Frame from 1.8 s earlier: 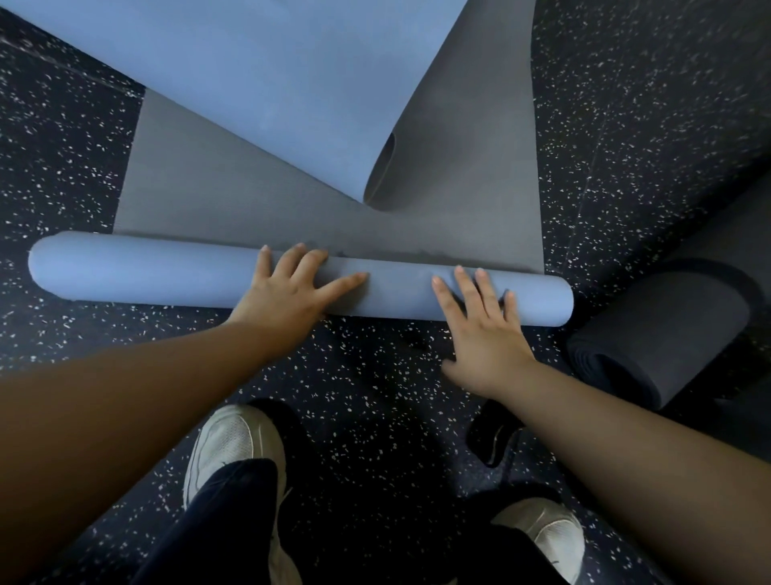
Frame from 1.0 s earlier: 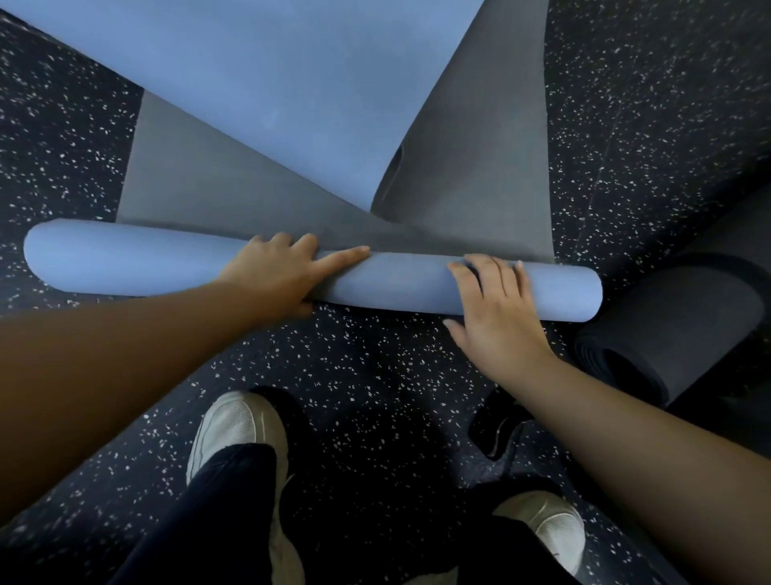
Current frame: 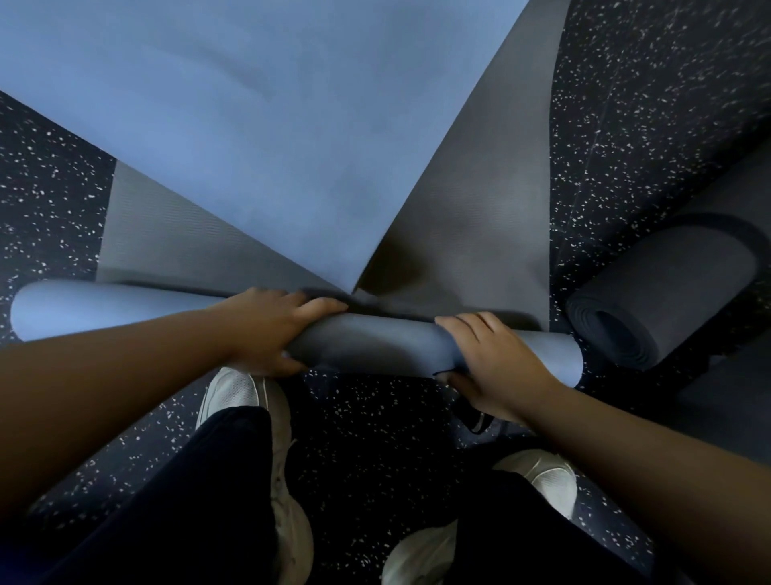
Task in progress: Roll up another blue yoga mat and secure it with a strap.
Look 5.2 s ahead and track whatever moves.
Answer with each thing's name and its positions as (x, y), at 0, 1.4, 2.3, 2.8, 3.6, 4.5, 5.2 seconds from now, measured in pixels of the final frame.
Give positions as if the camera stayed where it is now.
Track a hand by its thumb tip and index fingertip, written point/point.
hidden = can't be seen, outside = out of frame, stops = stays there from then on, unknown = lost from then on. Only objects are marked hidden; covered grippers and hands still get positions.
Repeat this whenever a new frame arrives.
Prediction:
blue yoga mat: (325, 335) (333, 282) (341, 240) (340, 298) (332, 327) (339, 296) (340, 288)
left hand: (312, 366)/(347, 298) (350, 281)/(340, 233) (328, 267)/(363, 187) (316, 317)/(361, 252) (353, 337)/(348, 289) (369, 202)/(354, 146) (369, 327)/(362, 258)
right hand: (441, 374)/(442, 324) (447, 334)/(457, 294) (485, 295)/(481, 220) (429, 353)/(428, 276) (423, 364)/(435, 312) (449, 367)/(451, 311) (441, 320)/(452, 292)

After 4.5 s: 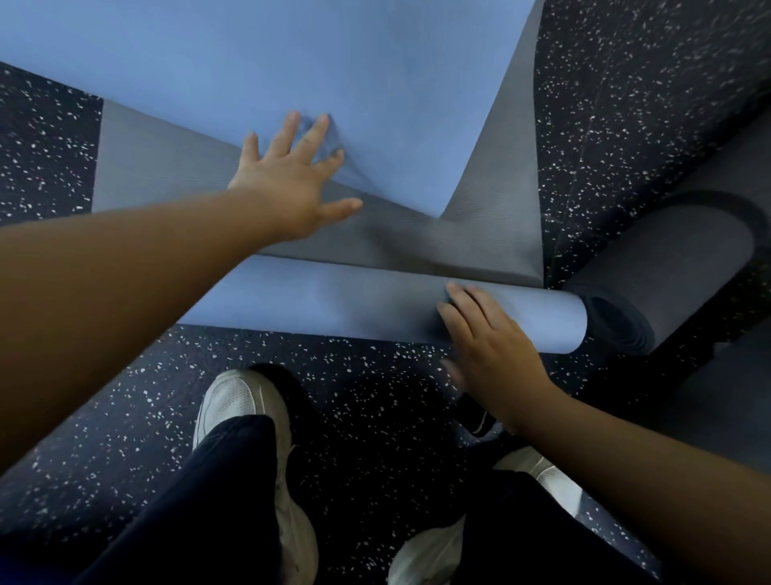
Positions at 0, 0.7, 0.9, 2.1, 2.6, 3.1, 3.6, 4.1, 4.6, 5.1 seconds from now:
blue yoga mat: (331, 297) (333, 288) (341, 289) (344, 285) (327, 317) (309, 326) (311, 297) (309, 286) (316, 262) (324, 254)
left hand: (357, 199)/(340, 143) (363, 328)/(355, 257) (364, 318)/(358, 256) (343, 326)/(361, 243) (326, 350)/(347, 278) (328, 352)/(320, 294) (335, 291)/(300, 257) (325, 259)/(308, 239) (337, 295)/(320, 218) (316, 289)/(314, 222)
right hand: (447, 364)/(447, 308) (437, 317)/(447, 288) (499, 278)/(512, 262) (469, 331)/(480, 264) (453, 354)/(464, 290) (432, 349)/(454, 295) (438, 295)/(460, 269) (454, 318)/(436, 283) (431, 312)/(431, 230) (447, 293)/(434, 212)

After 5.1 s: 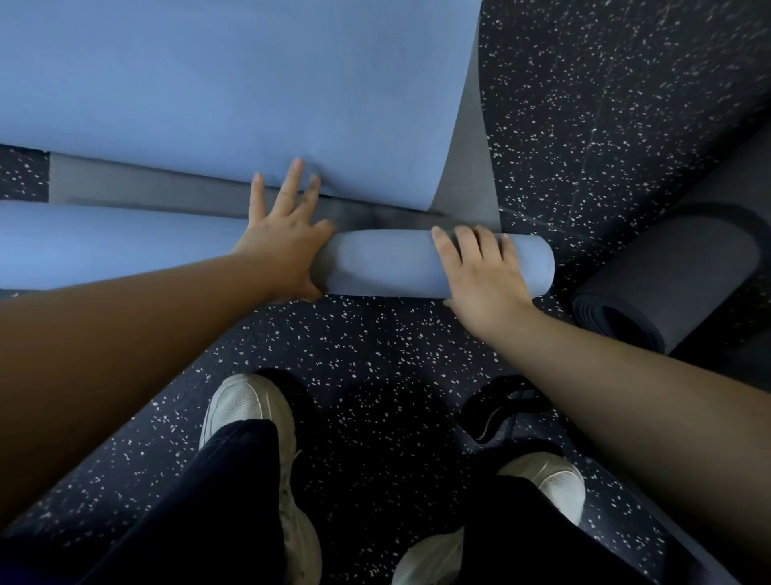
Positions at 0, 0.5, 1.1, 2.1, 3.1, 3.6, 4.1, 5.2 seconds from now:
blue yoga mat: (331, 261) (323, 327) (327, 334) (333, 296) (332, 258) (328, 293) (330, 345) (333, 306)
left hand: (323, 295)/(322, 229) (308, 368)/(316, 302) (357, 317)/(316, 287) (347, 261)/(327, 242) (332, 304)/(331, 210) (333, 333)/(335, 246) (330, 404)/(314, 322) (348, 294)/(322, 259)
right hand: (452, 301)/(440, 221) (454, 380)/(447, 302) (459, 389)/(465, 321) (466, 315)/(461, 291) (434, 309)/(425, 219) (451, 359)/(433, 271) (454, 405)/(437, 318) (443, 329)/(461, 294)

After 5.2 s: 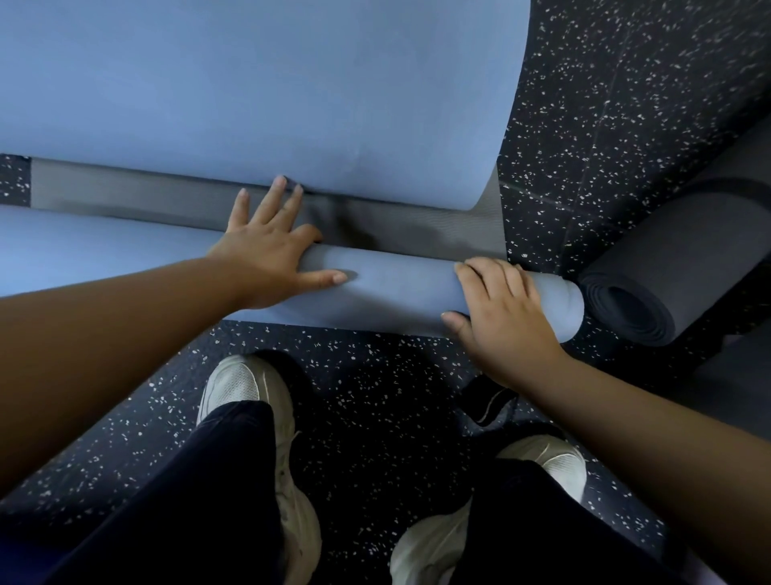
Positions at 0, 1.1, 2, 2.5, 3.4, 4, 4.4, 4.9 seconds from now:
blue yoga mat: (331, 286) (330, 232) (326, 291) (329, 332) (335, 288) (337, 269) (340, 260) (341, 241)
left hand: (346, 273)/(320, 238) (350, 224)/(329, 174) (307, 337)/(318, 258) (321, 375)/(316, 298) (355, 285)/(314, 247) (366, 275)/(337, 218) (357, 256)/(337, 203) (354, 250)/(331, 190)
right hand: (445, 311)/(464, 275) (433, 299)/(447, 199) (461, 355)/(454, 267) (459, 383)/(454, 313) (466, 305)/(473, 261) (481, 278)/(474, 260) (456, 312)/(467, 263) (461, 293)/(472, 228)

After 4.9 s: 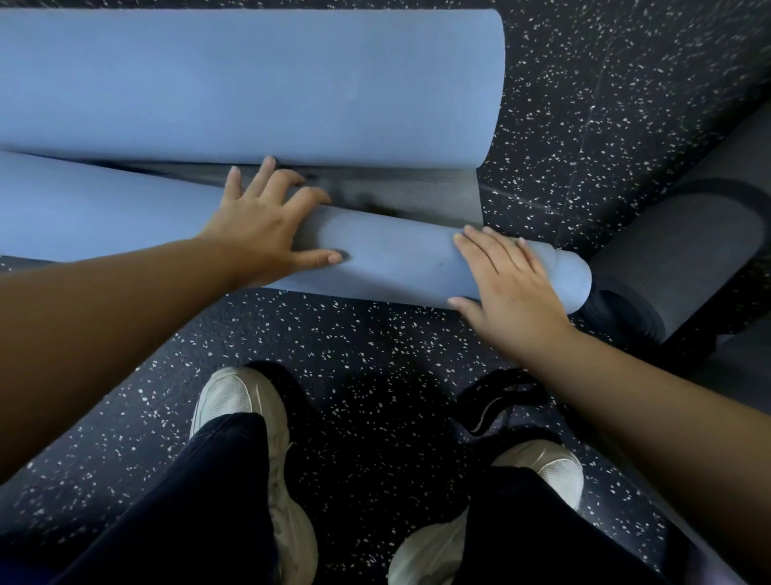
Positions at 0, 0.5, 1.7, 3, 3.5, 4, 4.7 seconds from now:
blue yoga mat: (331, 251) (332, 243) (325, 332) (321, 268) (322, 251) (320, 234) (321, 334)
left hand: (342, 260)/(320, 201) (324, 288)/(335, 191) (331, 303)/(317, 276) (332, 320)/(330, 241) (333, 278)/(336, 215) (312, 278)/(349, 184) (306, 379)/(337, 288)
right hand: (452, 300)/(461, 235) (442, 293)/(458, 206) (434, 379)/(460, 306) (451, 255)/(458, 249) (449, 326)/(458, 228) (455, 294)/(461, 206) (462, 380)/(469, 305)

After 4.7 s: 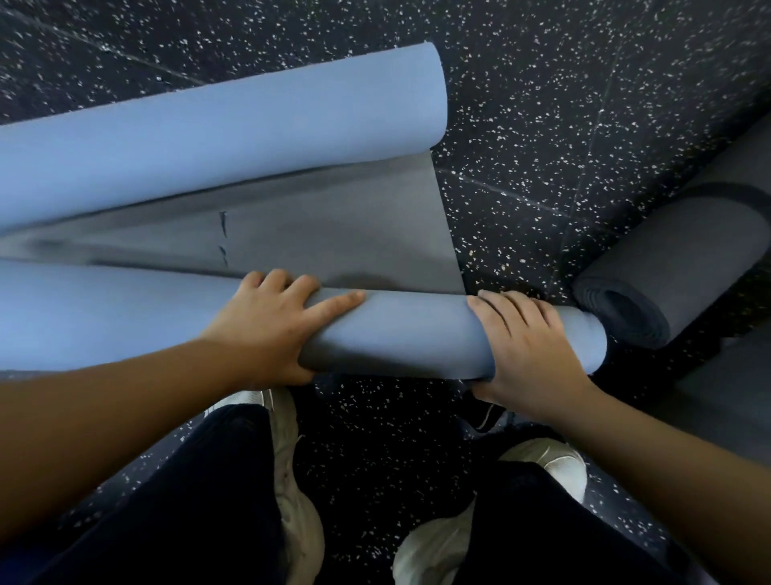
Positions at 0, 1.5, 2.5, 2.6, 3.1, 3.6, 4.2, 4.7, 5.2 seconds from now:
blue yoga mat: (331, 329) (331, 288) (323, 322) (323, 320) (319, 306) (311, 287) (302, 279) (285, 260) (253, 237)
left hand: (317, 373)/(348, 285) (323, 344)/(369, 255) (340, 302)/(350, 257) (338, 268)/(327, 236) (303, 222)/(287, 196) (286, 169)/(249, 112) (264, 162)/(251, 119) (262, 179)/(232, 104) (254, 292)/(231, 242)
right hand: (469, 377)/(476, 303) (520, 269)/(544, 249) (434, 361)/(454, 297) (430, 373)/(450, 296) (432, 367)/(455, 285) (422, 321)/(421, 270) (425, 352)/(425, 259) (414, 317)/(446, 251) (411, 294)/(438, 215)

